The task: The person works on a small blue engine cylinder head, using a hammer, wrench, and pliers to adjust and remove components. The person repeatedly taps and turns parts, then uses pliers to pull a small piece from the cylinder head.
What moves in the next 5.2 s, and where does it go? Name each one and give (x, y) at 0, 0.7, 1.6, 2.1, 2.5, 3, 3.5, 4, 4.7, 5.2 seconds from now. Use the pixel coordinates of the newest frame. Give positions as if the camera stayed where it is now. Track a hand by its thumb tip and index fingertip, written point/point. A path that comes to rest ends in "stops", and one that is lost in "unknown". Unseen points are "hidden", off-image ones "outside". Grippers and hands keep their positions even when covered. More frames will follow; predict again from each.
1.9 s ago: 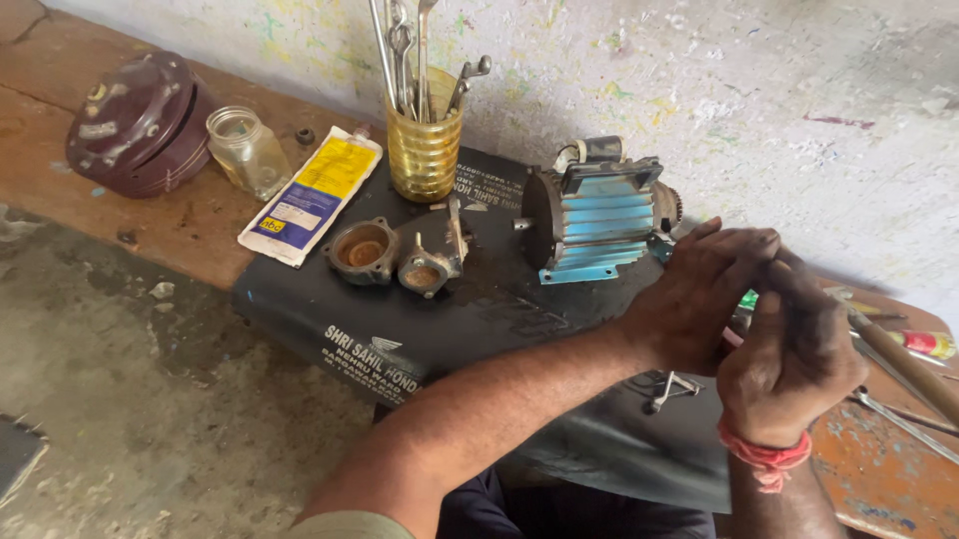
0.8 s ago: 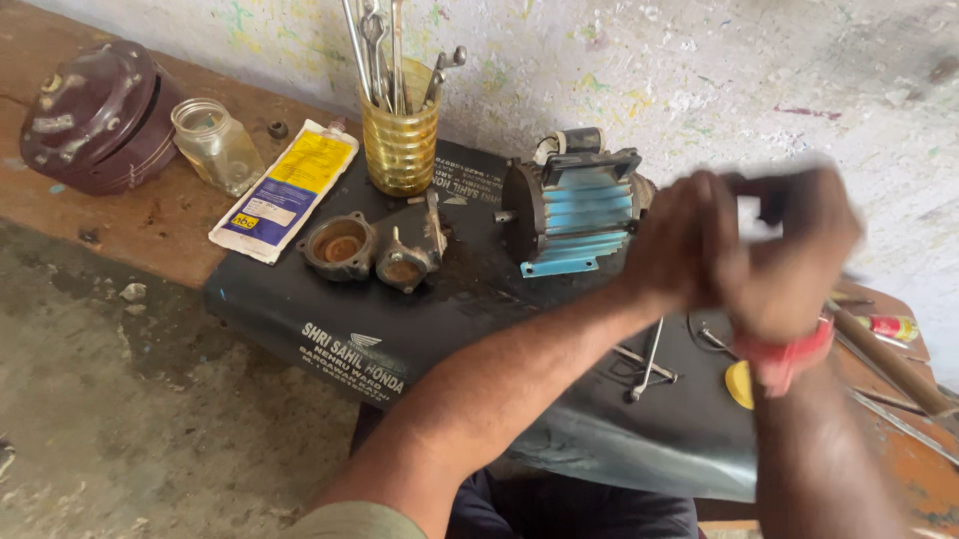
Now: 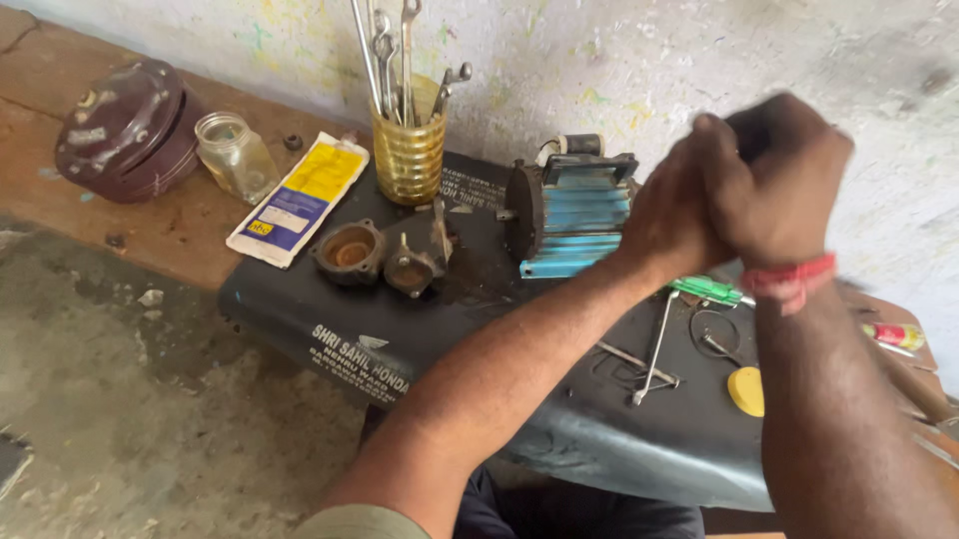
left hand: (765, 214)/(745, 160) (761, 199)/(732, 142) (718, 315)/(722, 275) (744, 223)/(736, 168) (736, 261)/(735, 215) (716, 329)/(727, 277) (734, 258)/(736, 201) (750, 206)/(726, 138) (758, 207)/(739, 135) (716, 331)/(731, 264)
right hand: (716, 130)/(725, 139) (729, 97)/(743, 123) (697, 317)/(725, 302) (732, 116)/(739, 151) (717, 190)/(738, 207) (705, 316)/(731, 313) (740, 176)/(745, 214) (721, 94)/(746, 132) (734, 92)/(758, 129) (743, 288)/(736, 283)

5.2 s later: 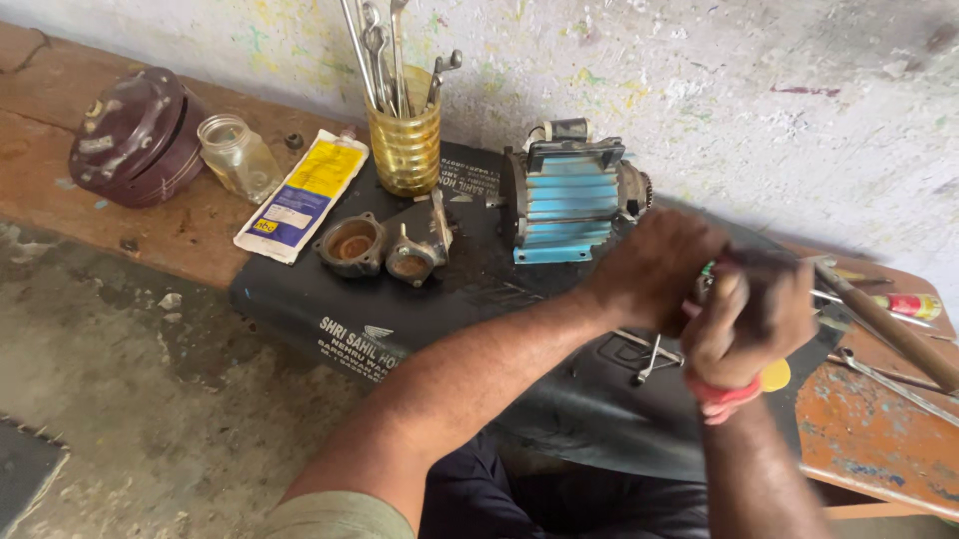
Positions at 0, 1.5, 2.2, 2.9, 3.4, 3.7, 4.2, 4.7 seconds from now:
red-handled pliers: (631, 220) (633, 223) (627, 222) (627, 225) (672, 221) (658, 238) (661, 242) (673, 240)
left hand: (711, 312)/(722, 245) (716, 300)/(719, 239) (713, 287)/(714, 233) (707, 301)/(707, 246) (663, 282)/(651, 207) (513, 238)/(513, 221) (519, 232)/(516, 230) (521, 238)/(518, 231)
right hand: (727, 264)/(723, 261) (687, 283)/(719, 266) (688, 266)/(713, 258) (685, 290)/(708, 282) (730, 186)/(739, 180) (707, 246)/(732, 227) (714, 259)/(738, 248) (733, 256)/(755, 221)

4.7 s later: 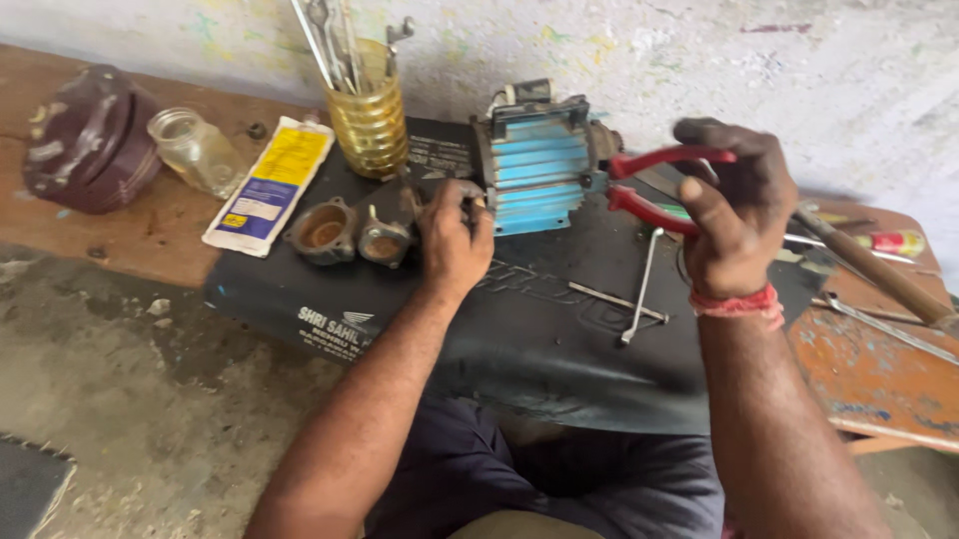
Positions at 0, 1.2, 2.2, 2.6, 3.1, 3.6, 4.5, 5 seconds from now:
red-handled pliers: (629, 183) (610, 192) (620, 202) (618, 201) (610, 204) (601, 192) stops
left hand: (483, 200)/(478, 193) (658, 239)/(660, 207) (620, 275)/(618, 257) (619, 272)/(618, 253) (621, 266)/(617, 249) (618, 258)/(610, 231) (471, 197)/(473, 190) (475, 199)/(477, 196)
right hand: (690, 192)/(710, 153) (617, 209)/(659, 149) (647, 214)/(656, 183) (659, 205)/(661, 180) (632, 209)/(635, 195) (604, 244)/(632, 176) (598, 212)/(627, 194) (608, 205)/(632, 197)

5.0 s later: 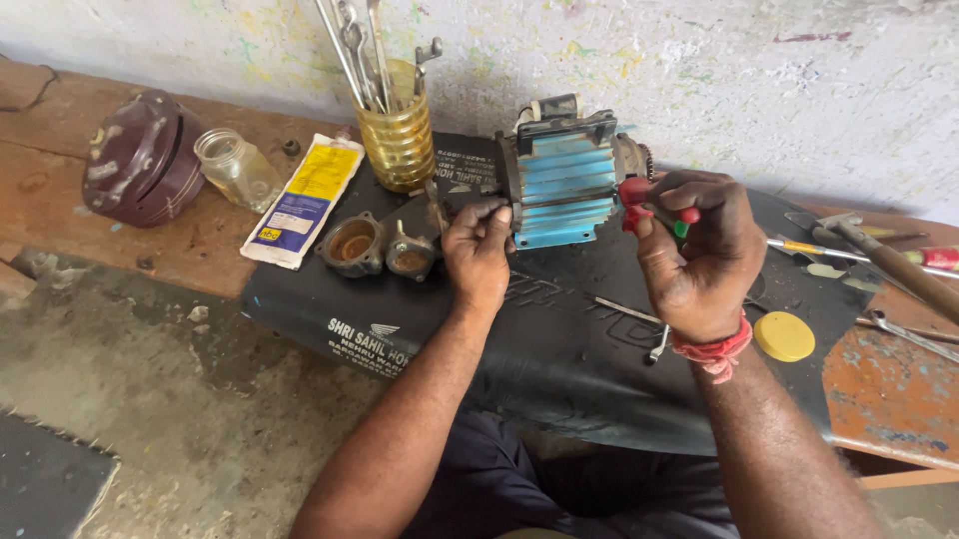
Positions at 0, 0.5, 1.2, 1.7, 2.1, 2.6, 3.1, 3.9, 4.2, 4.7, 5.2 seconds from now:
red-handled pliers: (637, 201) (639, 201) (637, 201) (634, 202) (649, 171) (643, 204) (646, 172) (682, 243) (678, 250) hidden hidden
blue finned motor: (565, 178) (565, 178) (564, 179) (561, 178) (562, 172) (562, 176) (559, 177) (555, 174) (555, 174) (545, 167) (554, 174)
left hand: (506, 210)/(509, 207) (511, 216)/(509, 205) (509, 216)/(506, 213) (507, 206)/(508, 215) (511, 203)/(510, 210) (509, 207)/(506, 210) (512, 205)/(507, 203) (702, 285)/(687, 188) (718, 295)/(705, 192) (731, 156)/(703, 100) (719, 231)/(713, 181)
right hand: (645, 216)/(670, 208) (645, 221)/(668, 211) (645, 223)/(669, 208) (644, 235)/(676, 210) (675, 105)/(696, 105) (668, 219)/(693, 221) (675, 103)/(691, 95) (692, 232)/(704, 222) (657, 298)/(724, 226) (662, 74)/(693, 78) (688, 219)/(726, 215)

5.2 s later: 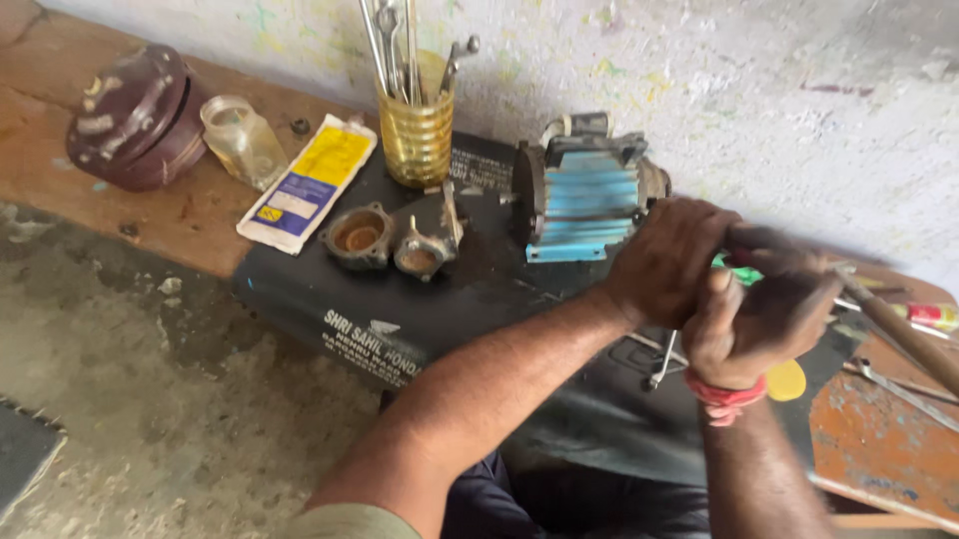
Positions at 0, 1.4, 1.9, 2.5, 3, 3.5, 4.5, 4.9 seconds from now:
red-handled pliers: hidden (722, 278) hidden hidden hidden (726, 292) (672, 235) (651, 214)
left hand: (739, 274)/(740, 224) (738, 294)/(746, 234) (769, 187)/(744, 124) (771, 187)/(739, 121) (755, 249)/(755, 201) (734, 308)/(735, 264) (773, 180)/(745, 120) (739, 292)/(740, 240)
right hand: (719, 261)/(755, 261) (717, 285)/(743, 278) (726, 90)/(760, 113) (705, 74)/(762, 97) (749, 196)/(764, 212) (713, 300)/(735, 295) (733, 60)/(775, 91) (723, 294)/(736, 291)

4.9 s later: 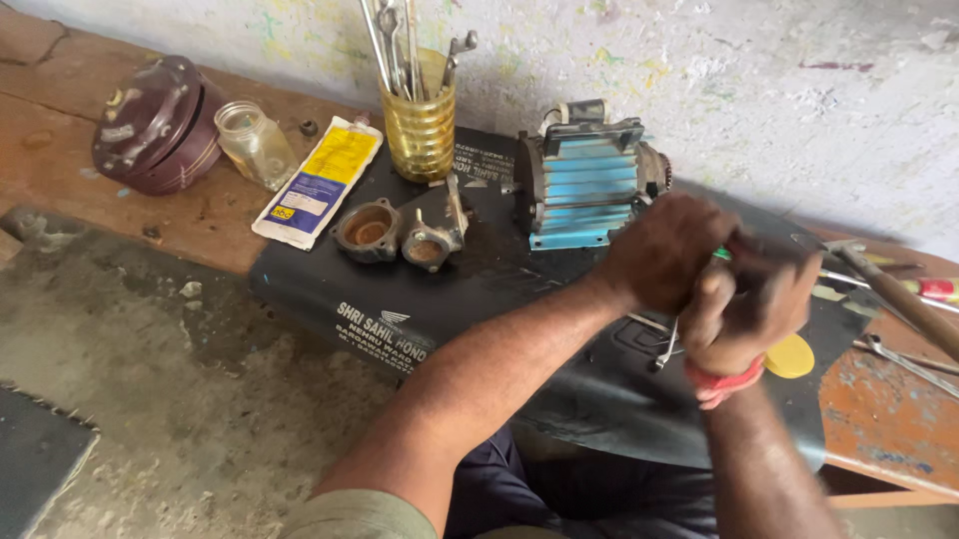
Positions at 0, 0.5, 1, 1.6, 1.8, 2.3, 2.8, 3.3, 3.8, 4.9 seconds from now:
red-handled pliers: (646, 201) hidden hidden hidden hidden hidden hidden (730, 128) (687, 191) (695, 193)
left hand: (735, 273)/(732, 222) (750, 233)/(748, 187) (755, 173)/(722, 116) (745, 170)/(720, 104) (748, 192)/(743, 134) (749, 163)/(728, 108) (743, 237)/(746, 184) (747, 174)/(717, 126) (529, 213)/(532, 208) (533, 216)/(534, 230)
right hand: (716, 273)/(730, 271) (745, 209)/(749, 209) (724, 50)/(769, 79) (709, 69)/(748, 89) (740, 123)/(750, 154) (697, 70)/(751, 91) (739, 197)/(755, 206) (710, 161)/(743, 103) (720, 137)/(747, 121) (723, 137)/(754, 117)

